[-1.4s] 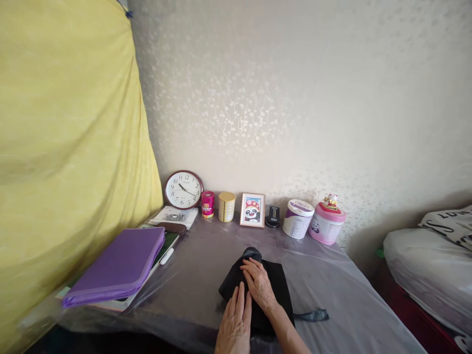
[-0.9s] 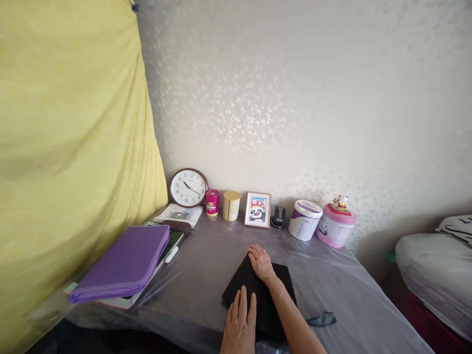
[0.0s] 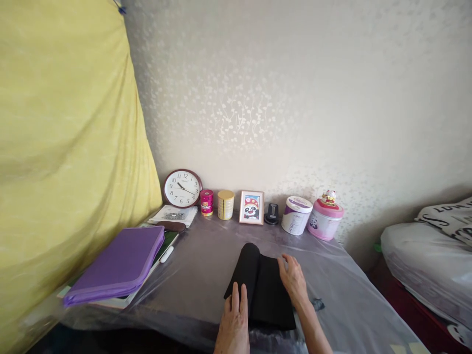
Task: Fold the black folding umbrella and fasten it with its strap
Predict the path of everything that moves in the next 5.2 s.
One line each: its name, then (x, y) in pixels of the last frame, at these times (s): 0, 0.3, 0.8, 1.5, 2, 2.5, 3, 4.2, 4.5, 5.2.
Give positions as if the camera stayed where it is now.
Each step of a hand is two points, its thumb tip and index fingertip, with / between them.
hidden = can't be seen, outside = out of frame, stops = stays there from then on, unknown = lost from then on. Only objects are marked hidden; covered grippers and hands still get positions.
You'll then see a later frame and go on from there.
left hand: (233, 328)/(243, 287) (233, 329)/(243, 287) (234, 332)/(243, 287) (238, 329)/(240, 294) (241, 314)/(247, 306) (242, 301)/(247, 291) (248, 313)/(248, 289) (243, 314)/(246, 284) (243, 313)/(246, 285) (237, 333)/(241, 286)
right hand: (279, 260)/(278, 256) (284, 279)/(284, 278) (268, 271)/(265, 269) unknown

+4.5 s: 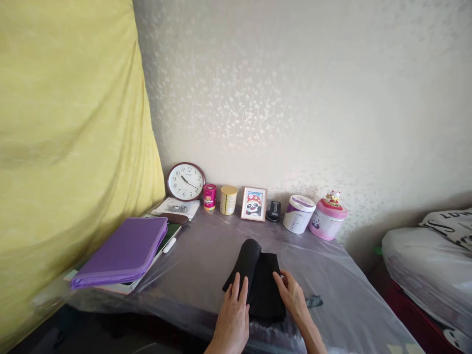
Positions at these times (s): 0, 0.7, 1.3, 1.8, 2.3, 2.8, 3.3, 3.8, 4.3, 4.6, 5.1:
left hand: (243, 305)/(246, 278) (237, 324)/(242, 279) (239, 317)/(235, 290) (249, 304)/(252, 284) (244, 296)/(245, 284) (240, 304)/(245, 278) (242, 305)/(242, 275) (242, 303)/(242, 275) (245, 301)/(241, 275) (244, 315)/(241, 274) (236, 318)/(240, 275)
right hand: (276, 273)/(276, 273) (256, 256)/(254, 255) (238, 258)/(239, 254) (236, 262)/(232, 262) (237, 263)/(232, 263) (242, 269)/(236, 267) (242, 251)/(237, 252) (262, 246)/(261, 244) (278, 272)/(275, 272) (278, 270)/(273, 274) (273, 265)/(271, 275)

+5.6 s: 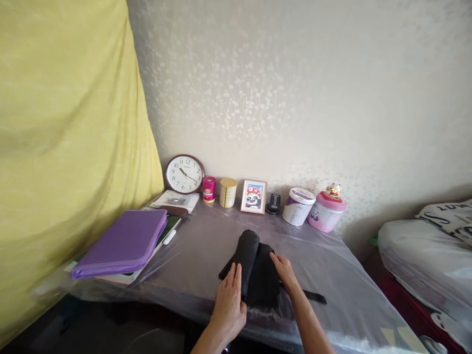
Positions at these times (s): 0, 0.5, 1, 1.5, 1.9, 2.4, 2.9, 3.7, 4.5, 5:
black folding umbrella: (251, 269) (249, 267) (246, 268) (244, 271) (247, 270) (246, 268) (247, 268) (246, 266) (244, 265) (241, 268)
left hand: (235, 306)/(240, 266) (235, 308)/(238, 267) (236, 307)/(239, 274) (233, 295)/(230, 278) (241, 299)/(246, 267) (239, 304)/(241, 266) (236, 306)/(240, 266) (235, 305)/(241, 265) (234, 307)/(241, 268) (234, 302)/(237, 273)
right hand: (271, 253)/(270, 263) (260, 241)/(257, 242) (244, 239)/(245, 236) (237, 245)/(233, 243) (236, 248)/(230, 246) (240, 252)/(233, 252) (258, 237)/(255, 233) (268, 256)/(267, 259) (248, 243)/(248, 240) (239, 246)/(237, 241)

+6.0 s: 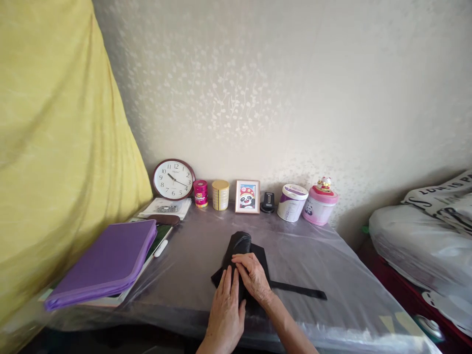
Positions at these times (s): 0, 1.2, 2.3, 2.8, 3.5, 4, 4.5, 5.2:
right hand: (239, 262)/(232, 260) (268, 252)/(264, 250) (251, 254)/(251, 248) (248, 253)/(249, 244) (236, 254)/(239, 242) (234, 261)/(230, 253) (238, 265)/(230, 260) (247, 237)/(244, 231)

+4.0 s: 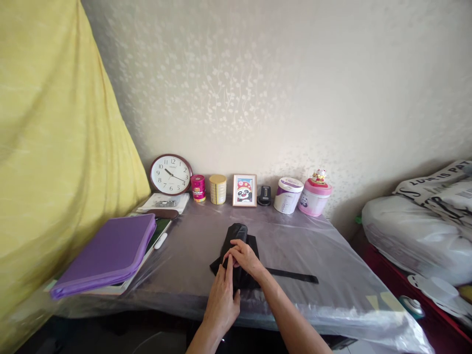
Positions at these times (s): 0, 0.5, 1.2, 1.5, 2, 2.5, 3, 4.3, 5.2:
right hand: (231, 250)/(227, 243) (235, 253)/(227, 249) (243, 228)/(241, 223) (255, 235)/(252, 229) (261, 246)/(261, 244) (251, 247)/(247, 241) (253, 251)/(244, 247) (249, 246)/(246, 239) (246, 239)/(243, 234)

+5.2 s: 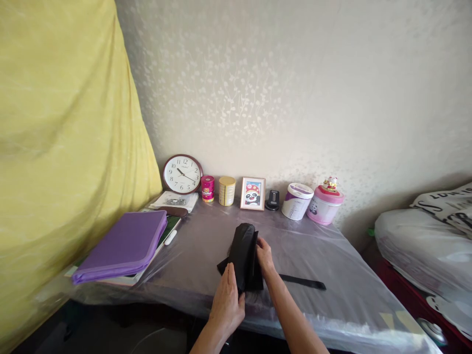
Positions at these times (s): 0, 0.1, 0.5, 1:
right hand: (253, 243)/(250, 237) (253, 241)/(250, 236) (239, 237)/(248, 231) (234, 244)/(247, 231)

